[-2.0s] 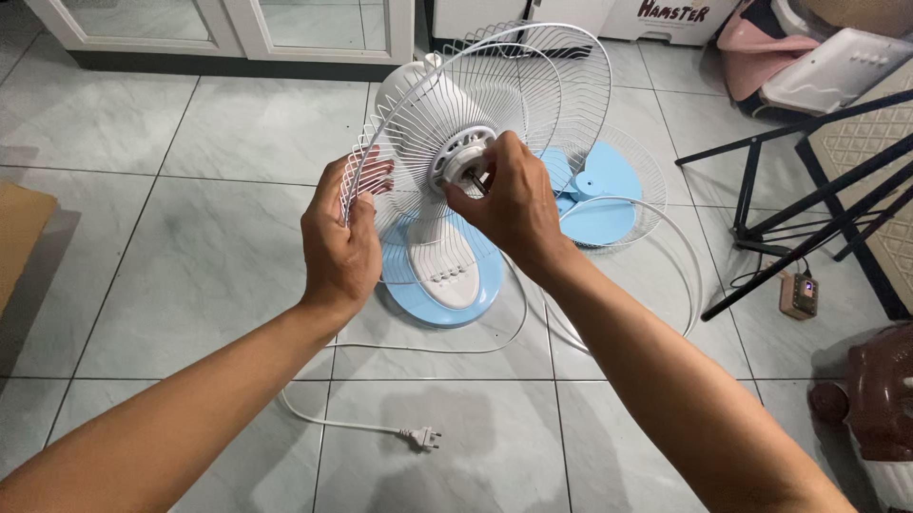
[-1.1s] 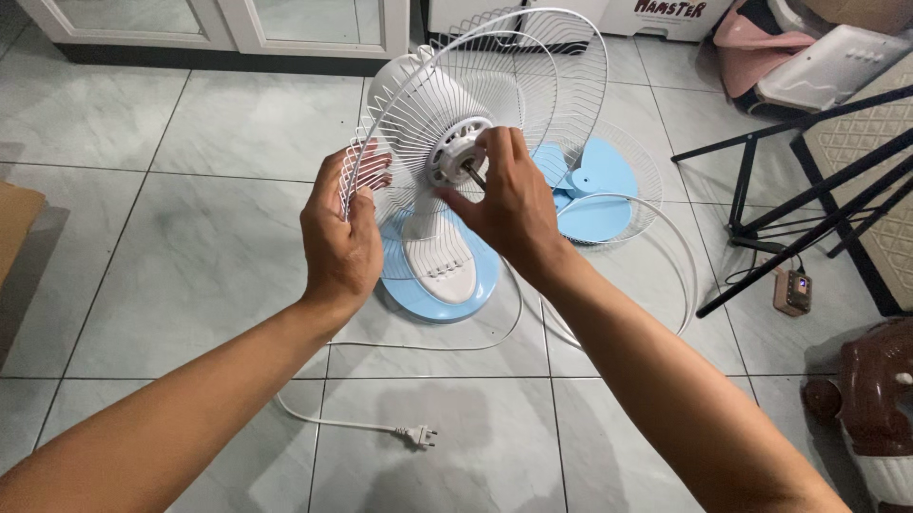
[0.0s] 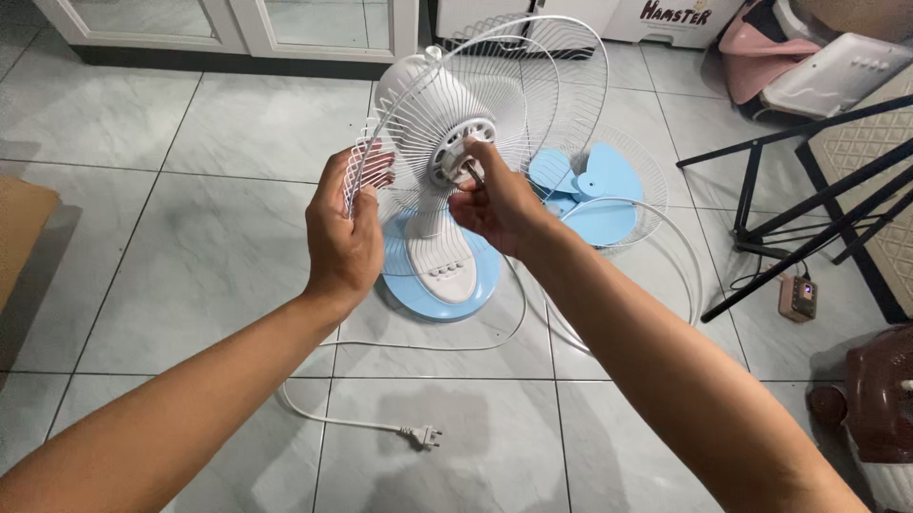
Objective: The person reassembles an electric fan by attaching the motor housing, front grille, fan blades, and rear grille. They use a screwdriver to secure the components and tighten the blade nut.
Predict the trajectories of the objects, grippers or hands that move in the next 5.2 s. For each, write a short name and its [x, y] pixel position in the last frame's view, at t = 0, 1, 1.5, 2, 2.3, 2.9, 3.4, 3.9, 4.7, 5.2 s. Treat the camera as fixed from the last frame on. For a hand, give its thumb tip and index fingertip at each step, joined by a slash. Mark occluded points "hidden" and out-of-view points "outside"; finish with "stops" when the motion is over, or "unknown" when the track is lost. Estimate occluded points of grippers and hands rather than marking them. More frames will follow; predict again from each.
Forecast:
white and blue fan body: [431, 211] [431, 211] [438, 197] [439, 191] [440, 192] [441, 192] [445, 189] [441, 190] [420, 191] [416, 193]
white wire rear grille: [468, 140] [460, 151] [460, 151] [457, 154] [458, 155] [461, 153] [466, 151] [462, 149] [458, 139] [458, 139]
left hand: [365, 190]/[373, 155] [366, 86]/[347, 85] [434, 69]/[433, 93] [436, 67]/[437, 91] [434, 68]/[437, 91] [434, 68]/[440, 89] [424, 72]/[433, 93] [427, 73]/[437, 92] [430, 72]/[445, 87] [427, 72]/[445, 84]
right hand: [475, 142]/[466, 185] [467, 150]/[457, 196] [468, 156]/[484, 151] [551, 145]/[553, 139] [550, 151]/[548, 151] [551, 151]/[550, 148] [554, 147]/[552, 147] [552, 148]/[554, 143] [445, 191]/[489, 157] [446, 190]/[495, 165]

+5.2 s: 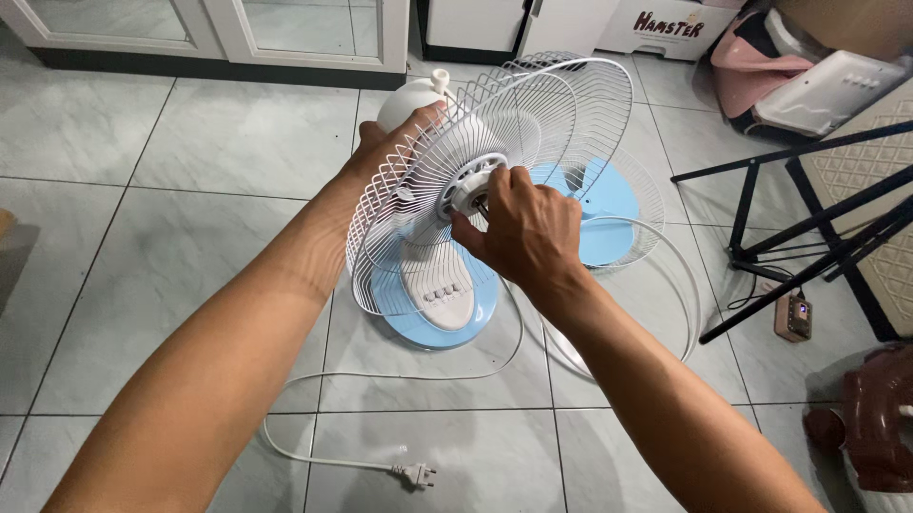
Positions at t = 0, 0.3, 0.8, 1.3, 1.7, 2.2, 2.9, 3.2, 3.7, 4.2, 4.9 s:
white and blue fan body: [424, 231] [426, 229] [427, 228] [424, 227] [422, 226] [422, 228] [421, 229] [423, 229] [435, 221] [431, 223] [445, 217]
white wire rear grille: [478, 178] [478, 178] [478, 178] [478, 178] [478, 178] [478, 178] [478, 178] [478, 178] [478, 178] [461, 176] [453, 178]
white grille lock nut: [472, 191] [475, 190] [476, 187] [471, 186] [465, 193] [466, 192] [465, 195] [470, 192] [478, 177] [473, 179] [487, 174]
left hand: [438, 99]/[453, 108] [437, 100]/[452, 108] [436, 101]/[453, 107] [433, 105]/[452, 112] [425, 108]/[446, 114] [438, 109]/[459, 113] [437, 109]/[461, 114] [430, 125]/[453, 130] [397, 135]/[425, 139] [374, 136]/[405, 142] [310, 94]/[360, 102]
right hand: [453, 222]/[506, 195] [455, 205]/[492, 221] [460, 196]/[487, 230] [456, 193]/[482, 234] [454, 238]/[499, 199] [451, 222]/[506, 201] [445, 223]/[499, 200] [442, 220]/[492, 196] [465, 194]/[496, 192] [482, 182]/[477, 182] [527, 165]/[485, 185]

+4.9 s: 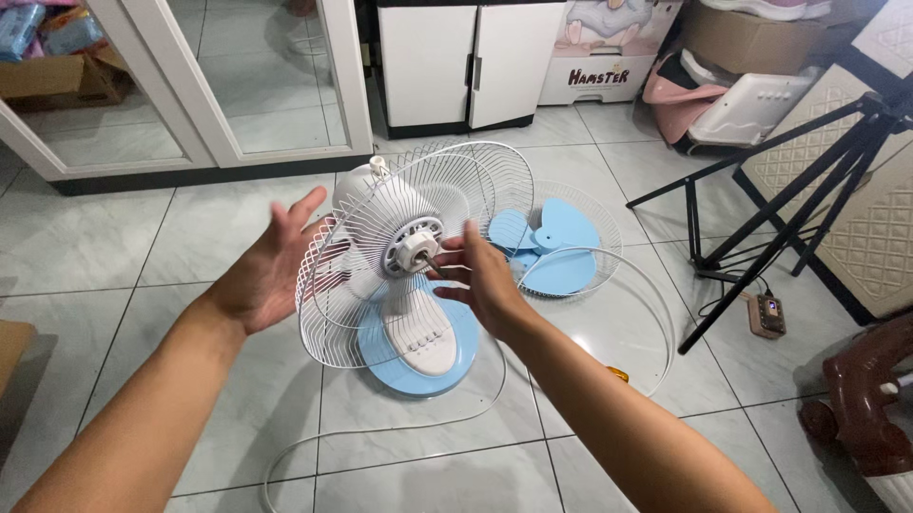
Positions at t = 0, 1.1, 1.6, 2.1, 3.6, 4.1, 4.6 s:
white wire rear grille: [414, 245] [393, 236] [394, 235] [392, 234] [404, 232] [410, 233] [420, 244]
left hand: [274, 207]/[325, 198] [288, 237]/[300, 202] [311, 259]/[307, 223] [309, 267]/[304, 242] [332, 297]/[332, 278] [328, 295]/[331, 284] [324, 285]/[326, 275]
right hand: [473, 225]/[444, 246] [518, 222]/[525, 201] [467, 231]/[451, 257] [404, 253]/[411, 276] [463, 241]/[451, 263] [394, 250]/[431, 279] [411, 249]/[439, 281]

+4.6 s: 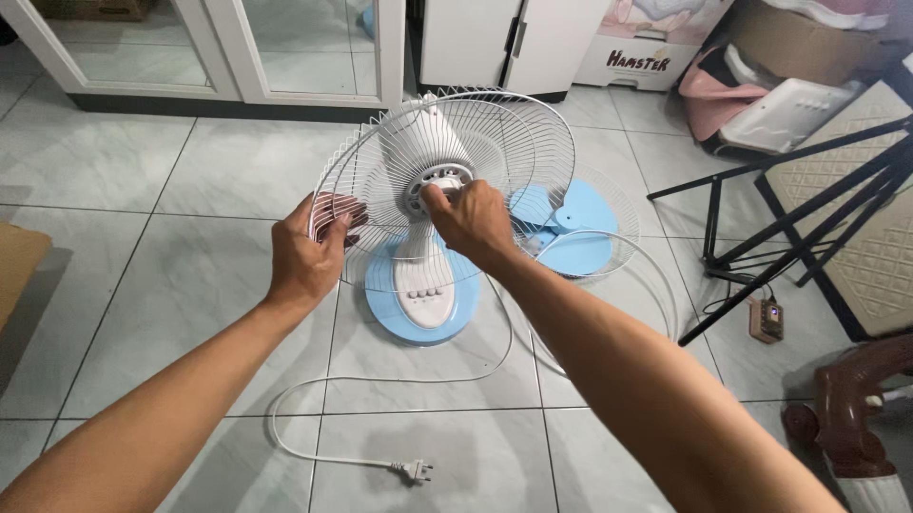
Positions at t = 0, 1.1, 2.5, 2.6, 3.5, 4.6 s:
blue three-blade propeller: [562, 218] [562, 218] [562, 218] [567, 201] [618, 161] [576, 207]
left hand: [345, 213]/[348, 204] [327, 233]/[334, 223] [540, 258]/[534, 266] [541, 253]/[533, 257] [547, 234]/[546, 226] [488, 282]/[488, 262]
right hand: [432, 190]/[455, 228] [463, 182]/[466, 221] [562, 231]/[563, 217] [565, 219]/[571, 201] [619, 180]/[637, 164] [582, 232]/[603, 196]

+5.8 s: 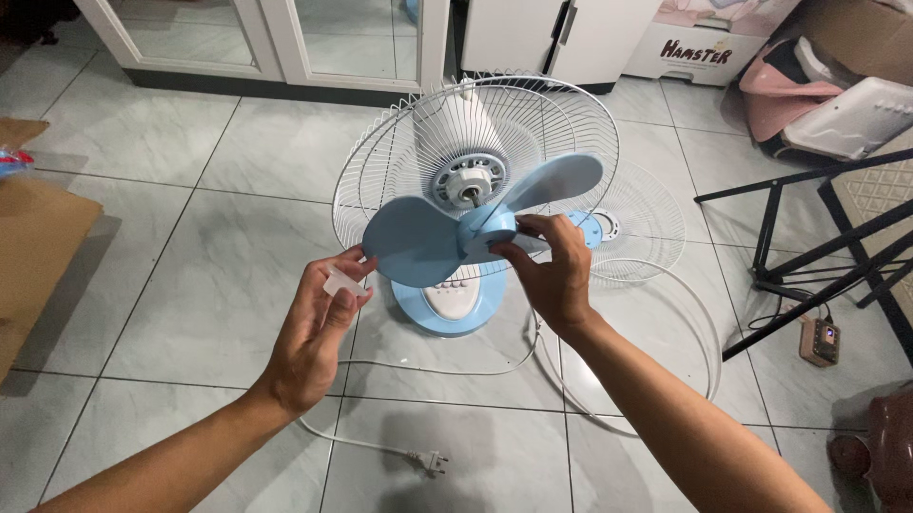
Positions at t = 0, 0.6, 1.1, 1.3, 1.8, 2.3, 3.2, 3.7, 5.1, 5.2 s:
blue three-blade propeller: [489, 232] [482, 221] [482, 202] [485, 203] [482, 207] [482, 207] [493, 200] [497, 202] stops
translucent blade nut: [344, 284] [353, 273] [361, 263] [375, 284] [475, 253] [495, 213] stops
left hand: [346, 287]/[364, 271] [352, 285]/[342, 248] [376, 277]/[374, 244] [402, 302]/[387, 249] [467, 265]/[481, 241] [468, 236]/[458, 209] [477, 219]/[479, 184] [479, 223]/[477, 189] [482, 219]/[473, 198] [478, 215]/[472, 196]
right hand: [493, 251]/[517, 223] [492, 236]/[515, 210] [489, 214]/[507, 189] [496, 216]/[515, 187] [486, 267]/[487, 252] [488, 228]/[508, 208] [484, 233]/[537, 202] [490, 226]/[508, 217] [489, 230]/[510, 214] [491, 229]/[518, 216]

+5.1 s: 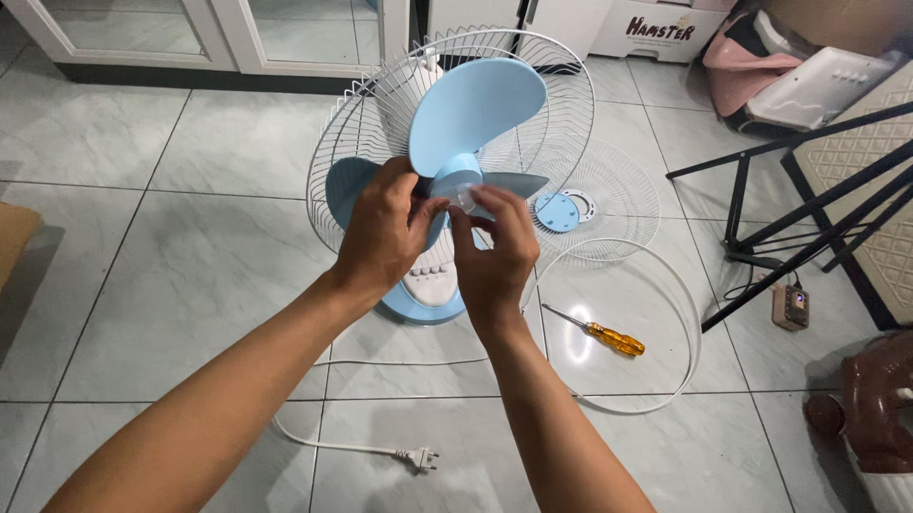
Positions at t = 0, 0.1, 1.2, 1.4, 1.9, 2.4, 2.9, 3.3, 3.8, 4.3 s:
blue three-blade propeller: [456, 180] [457, 183] [457, 174] [457, 169] [451, 177] [448, 168] stops
left hand: [446, 196]/[436, 175] [442, 193]/[434, 172] [444, 195]/[437, 164] [438, 197]/[431, 157] [415, 204]/[410, 159] [401, 201]/[402, 158] [393, 198]/[395, 157] [393, 196]/[395, 155] [394, 201]/[396, 160] [397, 203]/[398, 161]
right hand: [454, 208]/[475, 190] [456, 207]/[484, 192] [452, 204]/[471, 193] [449, 208]/[478, 180] [441, 208]/[470, 191] [446, 192]/[463, 200] [439, 189]/[466, 189] [436, 193]/[457, 205] [444, 191]/[458, 211] [447, 186]/[460, 212]

